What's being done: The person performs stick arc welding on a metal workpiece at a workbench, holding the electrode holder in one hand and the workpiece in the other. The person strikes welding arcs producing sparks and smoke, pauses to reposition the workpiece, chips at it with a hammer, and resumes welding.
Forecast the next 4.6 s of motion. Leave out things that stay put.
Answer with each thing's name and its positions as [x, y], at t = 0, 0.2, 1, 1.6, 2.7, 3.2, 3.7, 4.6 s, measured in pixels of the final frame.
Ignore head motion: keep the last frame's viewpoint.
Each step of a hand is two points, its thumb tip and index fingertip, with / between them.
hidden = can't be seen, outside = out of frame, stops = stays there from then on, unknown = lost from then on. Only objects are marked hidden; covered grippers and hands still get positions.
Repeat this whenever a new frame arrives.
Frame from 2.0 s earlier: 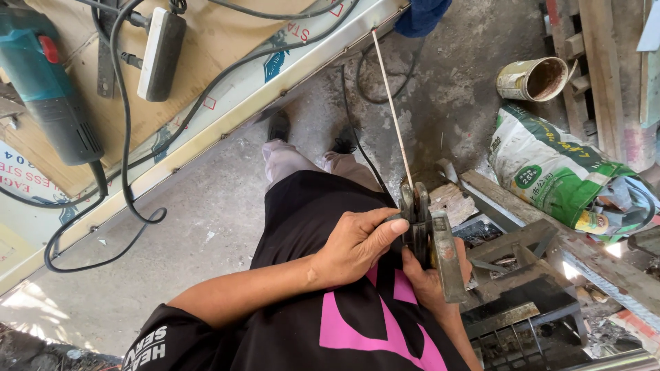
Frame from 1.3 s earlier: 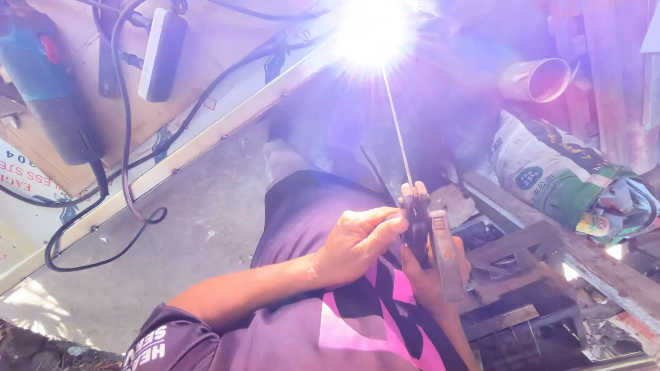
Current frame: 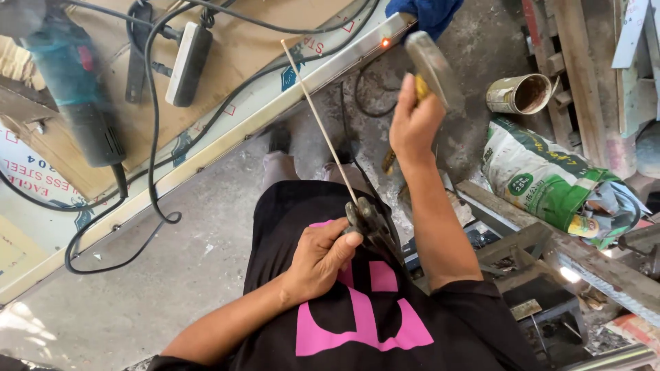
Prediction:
electrode holder with welding rod: [371, 227] [370, 227] [367, 228] [363, 227] [426, 249] [434, 246] [423, 242] [425, 252]
yellow-handled hammer: [415, 103] [415, 105] [421, 100] [621, 120] [472, 100] [531, 54] [544, 65] [562, 78]
blue cloth rag: [425, 14] [425, 14] [425, 14] [601, 49] [491, 89] [509, 72] outside outside
left hand: [359, 235]/[365, 235] [356, 235]/[366, 229] [354, 235]/[359, 235] [347, 233]/[357, 232] [412, 259]/[419, 256] [419, 256]/[421, 262] [412, 253]/[418, 254] [413, 263]/[420, 242]
right hand: [409, 79]/[417, 66] [403, 80]/[410, 73] [404, 75]/[421, 64] outside [422, 76]/[439, 66] [491, 29]/[508, 18] outside outside/[611, 3]

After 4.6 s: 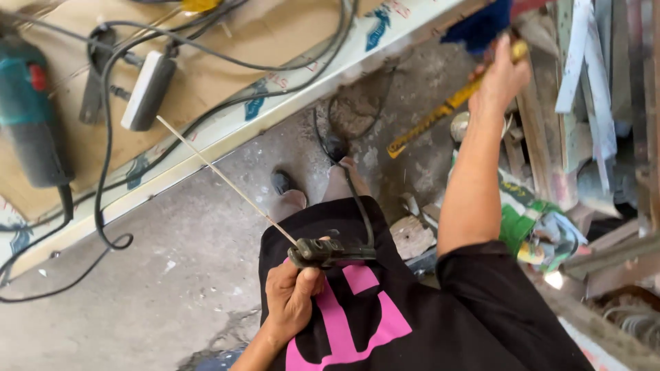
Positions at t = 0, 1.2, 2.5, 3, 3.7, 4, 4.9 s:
electrode holder with welding rod: [328, 253] [323, 250] [312, 250] [319, 246] [309, 236] [351, 204] [403, 214]
yellow-handled hammer: [462, 98] [398, 70] [379, 91] [395, 81] [414, 56] stops
blue cloth rag: [481, 28] [236, 41] stops
left hand: [313, 264]/[325, 243] [311, 266]/[321, 244] [302, 264]/[313, 251] [309, 260]/[319, 247] [300, 259]/[296, 258] outside/[259, 341] [268, 156]/[258, 136]
right hand: [509, 33]/[501, 39] outside/[358, 21] [378, 64]/[383, 65] [376, 62]/[383, 67] [328, 271]/[311, 244] [351, 231]/[351, 218] [382, 230]/[386, 207]

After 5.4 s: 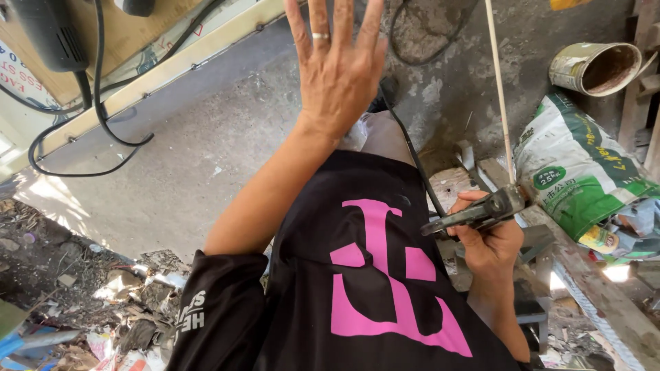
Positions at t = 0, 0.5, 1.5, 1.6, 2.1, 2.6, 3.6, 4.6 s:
electrode holder with welding rod: [487, 210] [461, 234] [393, 236] [396, 236] [403, 247] [418, 277] [444, 251] [438, 244]
yellow-handled hammer: [567, 4] hidden hidden hidden hidden [554, 52] [420, 35] [401, 40]
left hand: [371, 40]/outside outside [484, 13]/outside [480, 12]/outside outside outside [398, 62]/[407, 21] [373, 77]/[382, 37]
right hand: [456, 222]/[464, 196] [426, 236]/[440, 214] [364, 233]/[385, 223] [365, 232]/[386, 222] [370, 238]/[391, 232] [389, 262]/[405, 257] [414, 239]/[429, 233] [408, 236]/[424, 227]

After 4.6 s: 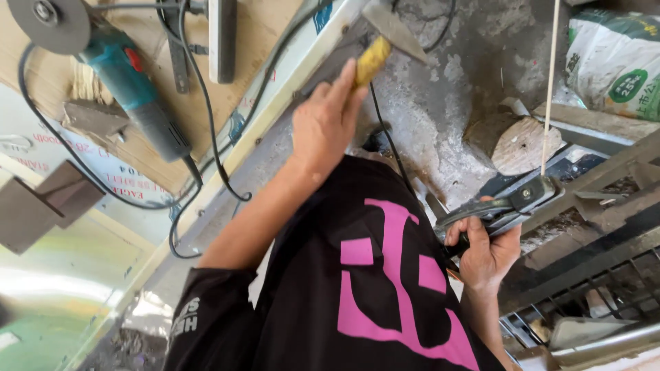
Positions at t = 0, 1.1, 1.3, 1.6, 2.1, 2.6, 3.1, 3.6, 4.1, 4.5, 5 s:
electrode holder with welding rod: [510, 209] [435, 222] [435, 212] [427, 201] [424, 203] [425, 206] [425, 205] [424, 204] [425, 204] [435, 221] [462, 213]
yellow-handled hammer: [366, 68] [287, 31] [287, 31] [287, 31] [287, 31] [287, 31] [287, 31] [287, 31] [287, 31] [287, 31] [258, 29]
left hand: [366, 99]/[356, 66] [396, 202]/[408, 172] [406, 203]/[423, 180] [402, 199]/[416, 183] [402, 195]/[416, 180] [402, 195]/[417, 180] [402, 196]/[415, 181] [400, 198]/[412, 182] [401, 198]/[415, 183] [359, 119]/[363, 91] [282, 28]/[261, 3]
right hand: [475, 214]/[487, 198] [413, 238]/[431, 219] [405, 235]/[425, 223] [401, 233]/[424, 214] [399, 231]/[425, 210] [399, 232]/[424, 212] [399, 234]/[421, 218] [397, 234]/[420, 216] [397, 231]/[427, 206] [407, 231]/[421, 219] [429, 225]/[438, 217]

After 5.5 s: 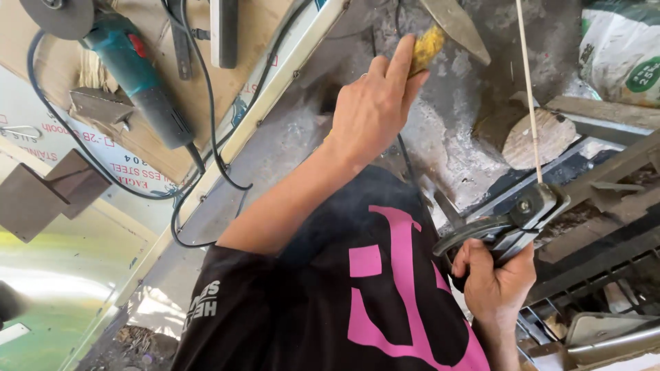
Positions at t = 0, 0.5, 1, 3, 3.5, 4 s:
electrode holder with welding rod: [521, 223] [523, 228] [517, 221] [504, 211] [476, 205] [466, 193]
yellow-handled hammer: [418, 57] [389, 49] [380, 42] [282, 85] stops
left hand: [419, 76]/[404, 35] [399, 63]/[382, 30] [391, 53]/[375, 26] outside outside [411, 35]/outside
right hand: [476, 235]/[480, 237] [478, 237]/[485, 239] [473, 236]/[480, 234] [467, 218]/[472, 218] [451, 215]/[462, 213] [446, 207]/[462, 202]

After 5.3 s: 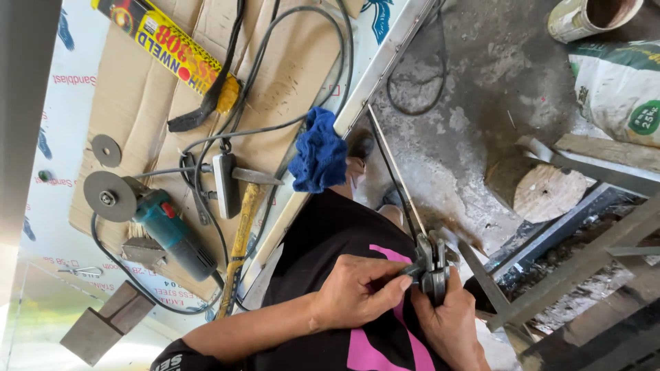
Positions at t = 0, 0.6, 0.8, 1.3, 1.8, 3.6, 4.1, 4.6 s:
electrode holder with welding rod: [430, 270] [431, 268] [429, 269] [431, 270] [432, 271] [506, 272] [485, 269] [489, 281]
right hand: [416, 286]/[436, 269] [416, 287]/[433, 274] [415, 285]/[432, 275] [417, 286]/[431, 271] [414, 289]/[428, 275] [474, 285]/[482, 284] [461, 285]/[467, 282] [457, 291]/[465, 292]

